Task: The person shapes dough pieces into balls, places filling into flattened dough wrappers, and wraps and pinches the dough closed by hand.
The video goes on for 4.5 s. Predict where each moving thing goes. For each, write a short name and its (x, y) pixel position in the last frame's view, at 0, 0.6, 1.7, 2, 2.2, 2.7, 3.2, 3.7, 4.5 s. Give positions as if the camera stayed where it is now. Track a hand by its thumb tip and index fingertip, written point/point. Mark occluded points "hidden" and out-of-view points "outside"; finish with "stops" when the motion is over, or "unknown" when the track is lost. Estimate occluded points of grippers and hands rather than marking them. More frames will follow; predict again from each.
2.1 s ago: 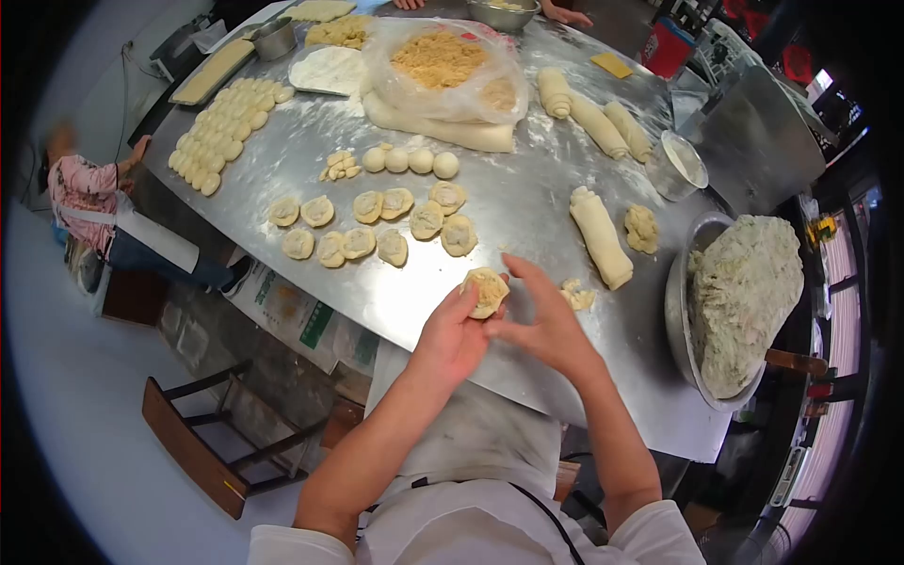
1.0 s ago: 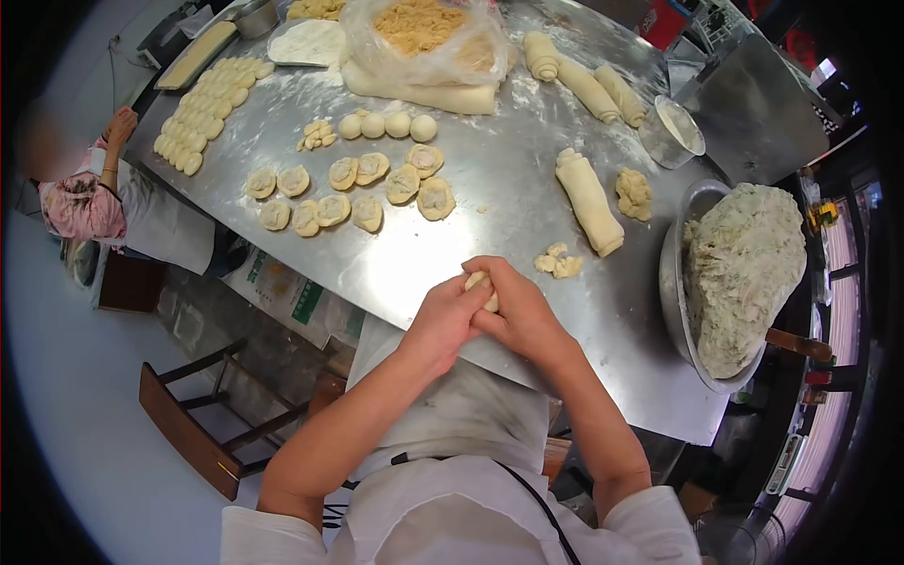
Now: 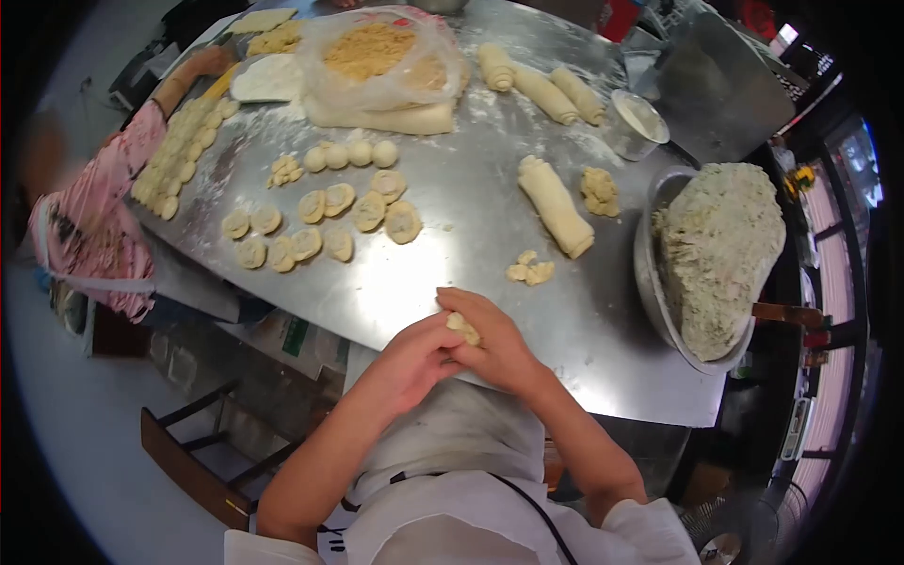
filled dough wrapper: (463, 329) (429, 317) (431, 316) (461, 318) (451, 315) (458, 324) (460, 342) (415, 337) (450, 313)
left hand: (454, 315)/(476, 322) (399, 307)/(432, 297) (392, 304)/(434, 304) (424, 301)/(463, 312) (417, 299)/(457, 303) (429, 299)/(467, 294) (451, 310)/(478, 328) (392, 314)/(417, 316) (429, 301)/(460, 294)
right hand: (446, 345)/(447, 298) (424, 313)/(419, 258) (421, 301)/(405, 278) (439, 300)/(428, 288) (449, 294)/(429, 273) (457, 300)/(437, 299) (454, 317)/(471, 316) (490, 253)/(498, 250) (448, 291)/(434, 291)

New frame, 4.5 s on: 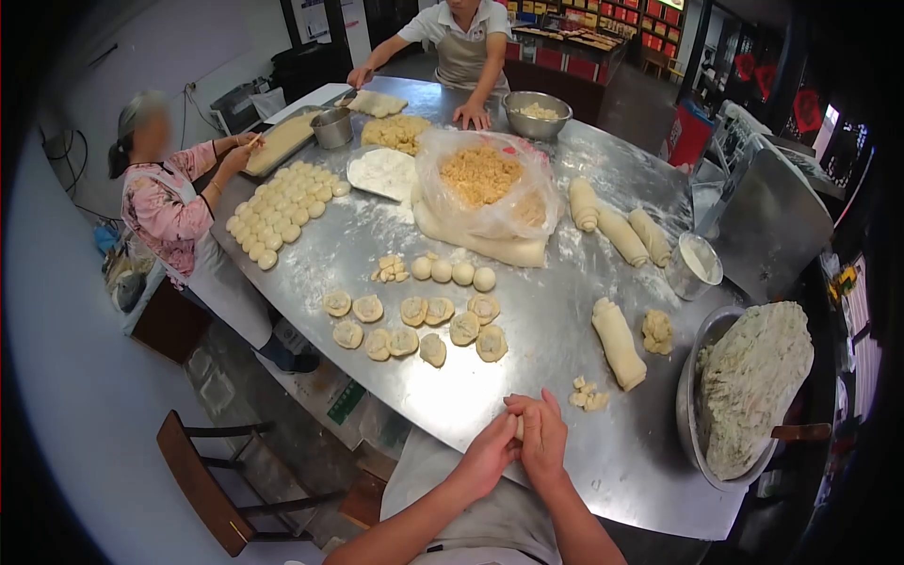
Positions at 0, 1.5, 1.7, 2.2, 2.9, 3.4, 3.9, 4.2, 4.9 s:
filled dough wrapper: (520, 425) (512, 412) (507, 407) (527, 360) (505, 281) stops
left hand: (507, 413)/(531, 411) (511, 412)/(517, 389) (474, 407)/(482, 393) (463, 399)/(472, 389) (460, 396)/(469, 385) (466, 401)/(473, 392) (493, 420)/(502, 408) stops
right hand: (527, 409)/(513, 406) (541, 428)/(557, 404) (510, 433)/(532, 393) (517, 372)/(530, 344) (535, 336)/(538, 319) (526, 401)/(523, 394) (527, 403)/(524, 396) (526, 402)/(524, 395) (584, 437)/(595, 419)

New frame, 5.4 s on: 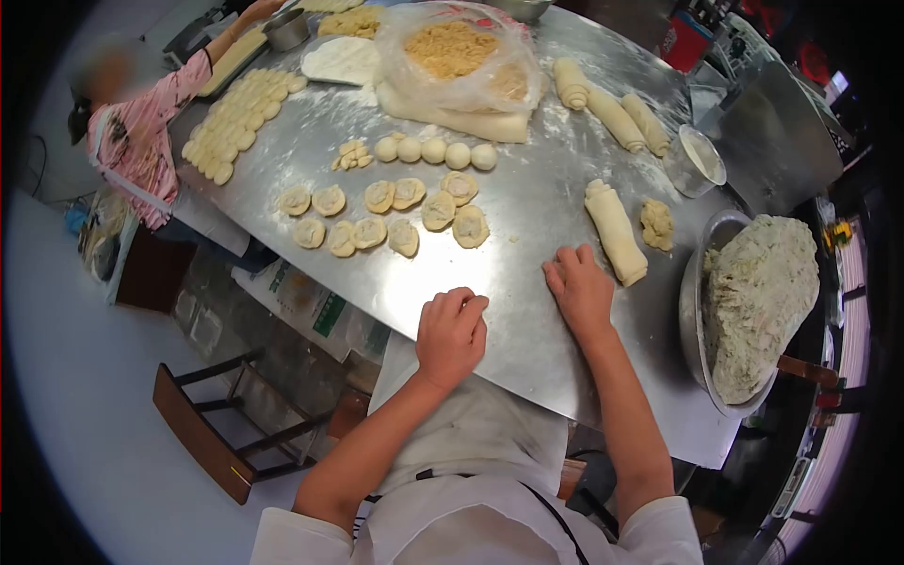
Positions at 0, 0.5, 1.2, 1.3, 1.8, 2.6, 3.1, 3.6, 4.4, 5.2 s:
filled dough wrapper: (470, 226) (470, 226) (467, 228) (460, 226) (447, 246) (394, 179) (394, 119) (412, 89) (437, 95) (417, 94)
left hand: (475, 316)/(484, 304) (471, 317)/(479, 305) (442, 295)/(452, 285) (445, 296)/(454, 288) (444, 226)/(467, 222) (385, 159)/(408, 157) (370, 96)/(399, 101) (399, 73)/(414, 76) (421, 77)/(432, 76) (410, 83)/(422, 75)
right hand: (548, 271)/(563, 264) (494, 231)/(511, 207) (463, 230)/(481, 209) (453, 237)/(470, 217) (438, 262)/(432, 225) (464, 65)/(477, 54) (456, 63)/(465, 56) (463, 60)/(465, 58) (436, 74)/(435, 64) (429, 91)/(424, 86)

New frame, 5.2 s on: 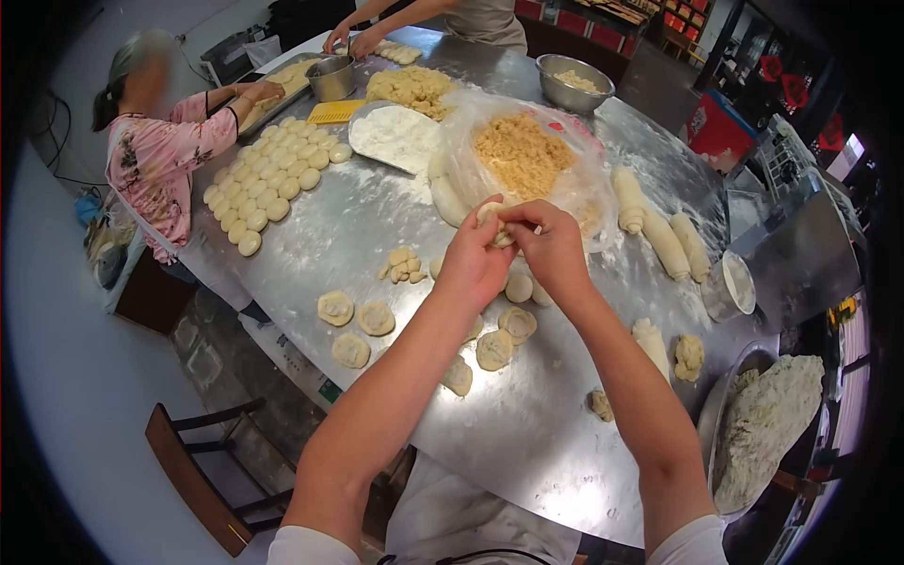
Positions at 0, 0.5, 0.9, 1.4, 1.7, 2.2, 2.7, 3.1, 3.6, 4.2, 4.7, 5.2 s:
filled dough wrapper: (494, 223) (492, 315) (524, 408) (558, 469) (544, 478) (553, 479) (539, 477) (537, 465) (559, 471) (568, 480) (549, 485) (564, 485)
left hand: (489, 209)/(499, 196) (496, 311)/(496, 280) (514, 406)/(530, 388) (546, 466)/(558, 459) (530, 465)/(548, 460) (557, 473)/(565, 466) (532, 462)/(549, 459) (532, 460)/(546, 453) (540, 464)/(564, 455) (544, 471)/(567, 458) (521, 468)/(556, 465) (540, 471)/(566, 477)
right hand: (512, 227)/(506, 220) (514, 332)/(511, 319) (516, 445)/(541, 375) (539, 481)/(547, 446) (537, 505)/(552, 446) (537, 494)/(547, 463) (520, 512)/(546, 450) (519, 478)/(525, 445) (561, 467)/(545, 455) (562, 470)/(553, 451) (551, 470)/(529, 450) (558, 478)/(533, 464)

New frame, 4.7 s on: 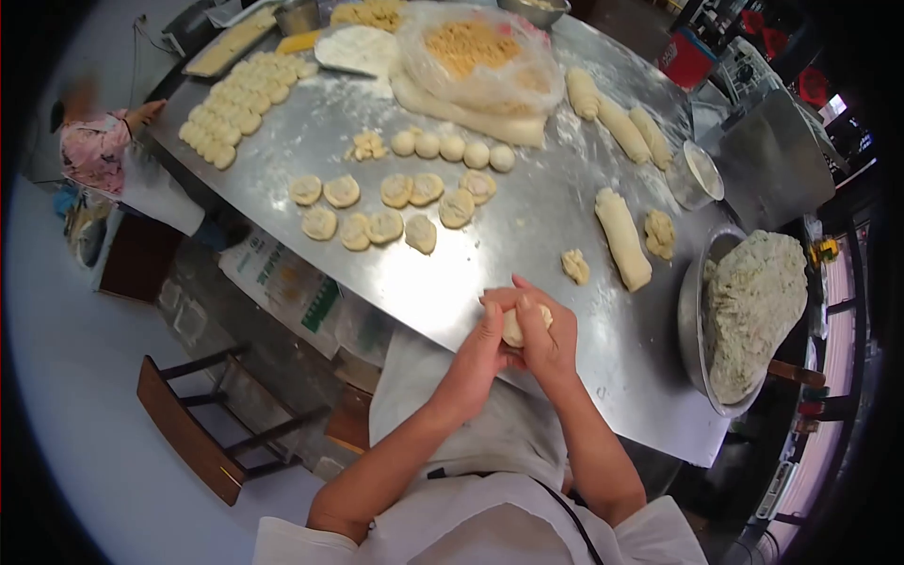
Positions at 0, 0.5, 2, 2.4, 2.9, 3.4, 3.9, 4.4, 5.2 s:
filled dough wrapper: (524, 325) (541, 329) (520, 332) (534, 327) (543, 333) (555, 351) (568, 371) (510, 329) (548, 348)
left hand: (490, 304)/(529, 309) (512, 309)/(543, 325) (489, 317)/(524, 329) (498, 310)/(534, 318) (524, 314)/(548, 313) (553, 322)/(569, 340) (575, 344)/(586, 365) (502, 319)/(508, 275) (537, 325)/(560, 333)
right hand: (521, 296)/(497, 284) (531, 315)/(505, 307) (514, 321)/(495, 307) (522, 303)/(506, 291) (543, 317)/(529, 298) (559, 346)/(574, 341) (601, 267)/(607, 276) (547, 311)/(551, 278) (551, 328)/(534, 314)

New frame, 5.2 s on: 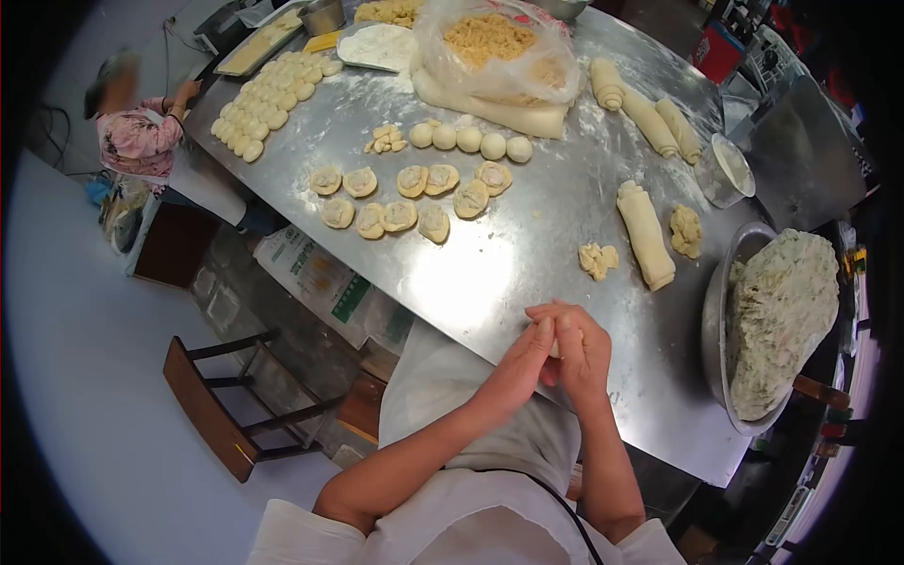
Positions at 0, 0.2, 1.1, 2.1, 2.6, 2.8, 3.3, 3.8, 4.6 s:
filled dough wrapper: (554, 345) (547, 334) (515, 302) (428, 162) (396, 159) (396, 159) (396, 159) (396, 159) hidden
filled dough wrapper: (412, 181) (412, 181) (412, 181) (412, 181) (412, 181) (408, 183) (419, 168) (415, 215) (424, 111)
left hand: (541, 319)/(568, 329) (531, 310)/(563, 304) (464, 295)/(476, 281) (457, 288)/(462, 274) (456, 288)/(460, 275) (455, 289)/(459, 276) (417, 255)/(423, 242) (388, 190)/(419, 190) (415, 93)/(429, 94)
right hand: (555, 322)/(540, 308) (557, 317)/(541, 301) (545, 332)/(563, 300) (410, 172)/(423, 143) (419, 159)/(426, 155) (402, 172)/(416, 160) (411, 159)/(423, 142) (464, 35)/(464, 41) (498, 55)/(497, 47)

